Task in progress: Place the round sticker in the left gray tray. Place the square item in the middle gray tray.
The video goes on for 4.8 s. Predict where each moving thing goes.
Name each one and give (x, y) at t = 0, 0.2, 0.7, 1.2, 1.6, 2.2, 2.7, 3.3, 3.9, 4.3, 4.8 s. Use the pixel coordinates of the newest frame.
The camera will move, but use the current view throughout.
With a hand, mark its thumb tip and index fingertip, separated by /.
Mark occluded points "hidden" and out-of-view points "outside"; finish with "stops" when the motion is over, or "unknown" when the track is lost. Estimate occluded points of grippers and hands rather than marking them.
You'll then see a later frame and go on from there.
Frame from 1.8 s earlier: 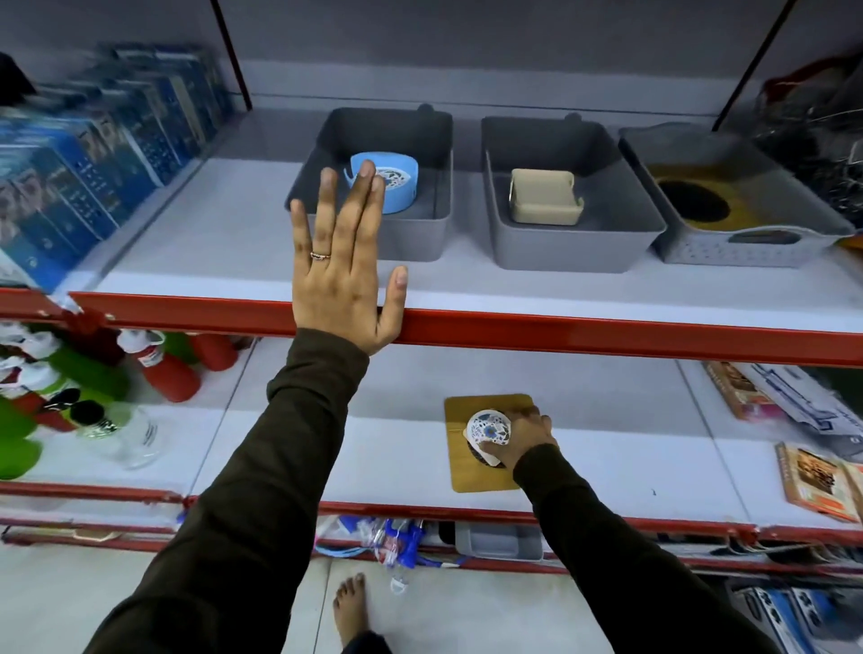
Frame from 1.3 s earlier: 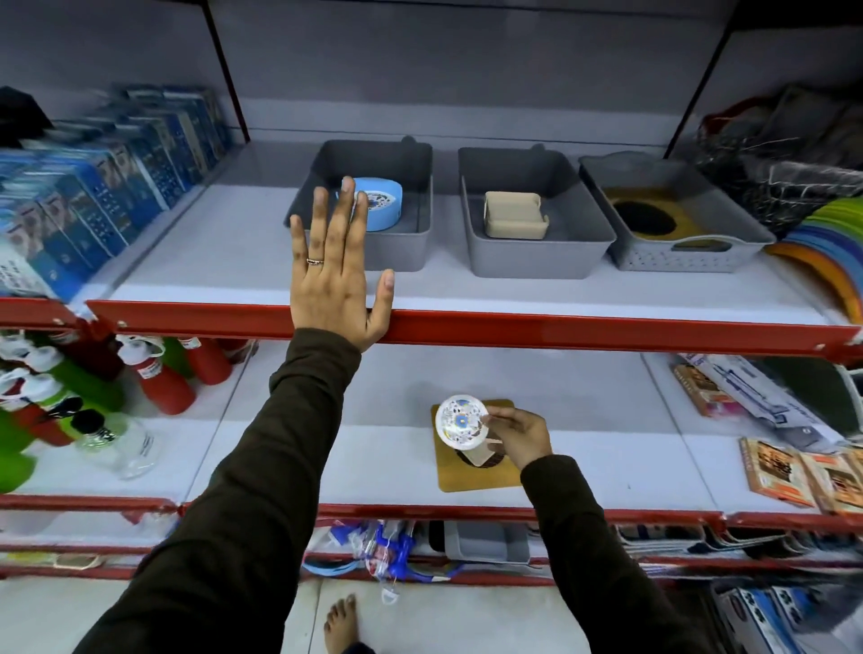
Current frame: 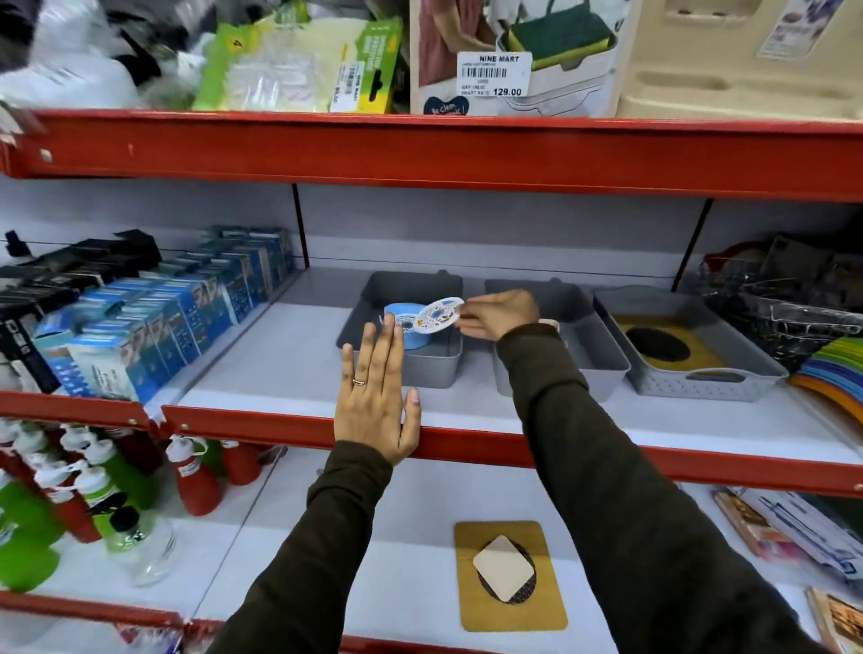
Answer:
round white patterned sticker: (438, 316) (426, 318) (411, 321) stops
beige square pad: (503, 568) (503, 568) (503, 568) (503, 566) (500, 562) (489, 508) (531, 407) (540, 329) (537, 335) stops
left hand: (412, 391)/(389, 327) (414, 390)/(393, 328) (420, 396)/(401, 335) (417, 388)/(392, 327) (418, 387)/(393, 328) (419, 390)/(393, 329) (419, 390)/(393, 329) (418, 393)/(396, 331) (435, 403)/(421, 348) (471, 562)/(466, 534) (479, 602)/(464, 581)
right hand: (457, 316)/(460, 314) (443, 313)/(449, 314) (471, 337)/(474, 331) (505, 564)/(519, 553) (497, 590)/(530, 553) (516, 533)/(517, 518) (565, 437)/(564, 420) (554, 326)/(567, 328) (562, 357)/(572, 346) (551, 581)/(556, 572) (567, 621)/(562, 602)

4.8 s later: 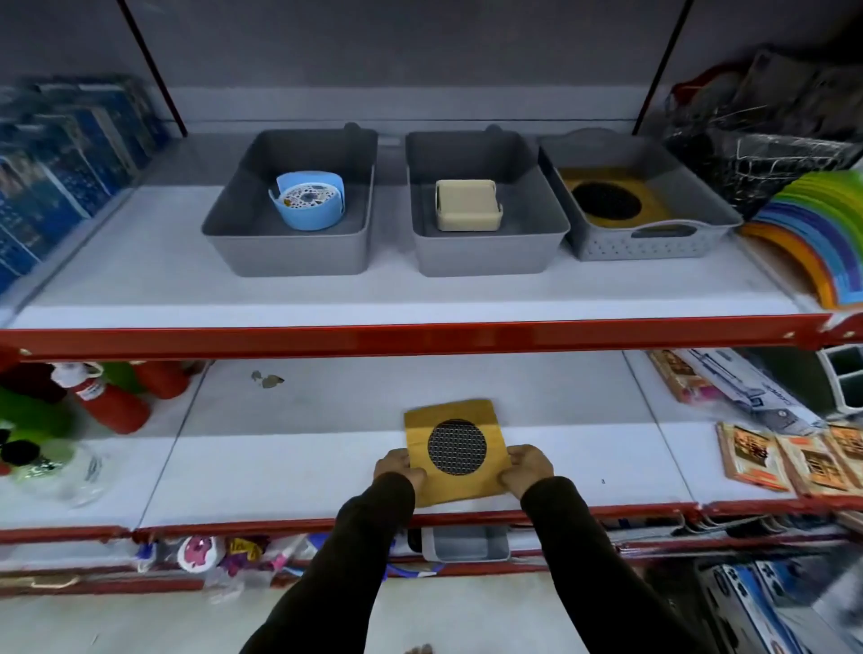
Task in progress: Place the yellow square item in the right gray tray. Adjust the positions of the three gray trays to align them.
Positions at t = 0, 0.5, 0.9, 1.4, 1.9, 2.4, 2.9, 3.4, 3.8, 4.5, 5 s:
yellow square with black mesh circle: (457, 449) (555, 467) (708, 341) (666, 167) (626, 187) (623, 203) stops
left hand: (421, 475)/(409, 458) (506, 529)/(480, 478) (726, 472)/(631, 360) (727, 182)/(613, 167) (651, 181)/(590, 172) (631, 169)/(602, 170) (475, 135)/(448, 110) (292, 202)/(291, 189) (283, 180)/(279, 164) (318, 128)/(322, 147) (466, 199)/(458, 198)
right hand: (503, 479)/(500, 463) (637, 541)/(630, 488) outside/(842, 387) (756, 189)/(755, 180) (704, 187)/(712, 187) (688, 179)/(683, 187) (521, 132)/(525, 113) (324, 192)/(305, 187) (323, 148)/(319, 143) (361, 102)/(371, 112) (477, 202)/(474, 218)

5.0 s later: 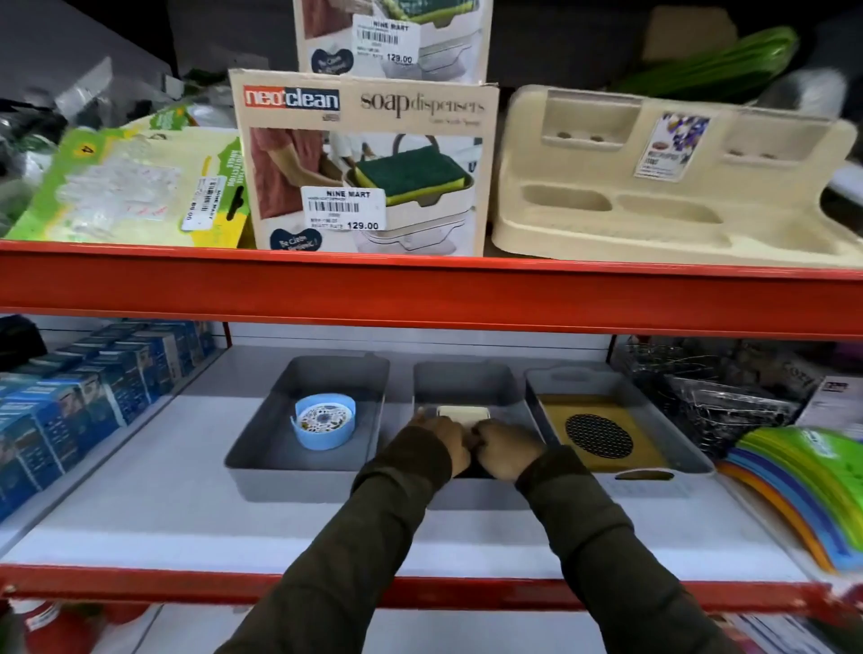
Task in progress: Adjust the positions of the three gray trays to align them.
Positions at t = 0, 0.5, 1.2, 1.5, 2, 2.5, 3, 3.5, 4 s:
plain gray plastic tray: (468, 432) (477, 435) (476, 437) (476, 437) (476, 437) (476, 437) (495, 458) (512, 489) (511, 491)
gray perforated tray with handles: (614, 430) (614, 430) (611, 427) (610, 426) (614, 426) (623, 427) (657, 471) (689, 510) (689, 530)
left hand: (462, 438)/(455, 430) (452, 415)/(452, 427) (625, 461)/(620, 466) (622, 463)/(607, 460) (621, 462)/(607, 460) (615, 448)/(612, 447) (580, 488)/(555, 514) (626, 539)/(587, 561) (361, 520)/(342, 477)
right hand: (472, 439)/(470, 449) (490, 411)/(480, 418) (646, 441)/(655, 478) (642, 441)/(656, 475) (649, 438)/(651, 468) (643, 450)/(644, 475) (660, 504)/(671, 546) (697, 535)/(689, 566) (510, 570)/(495, 570)

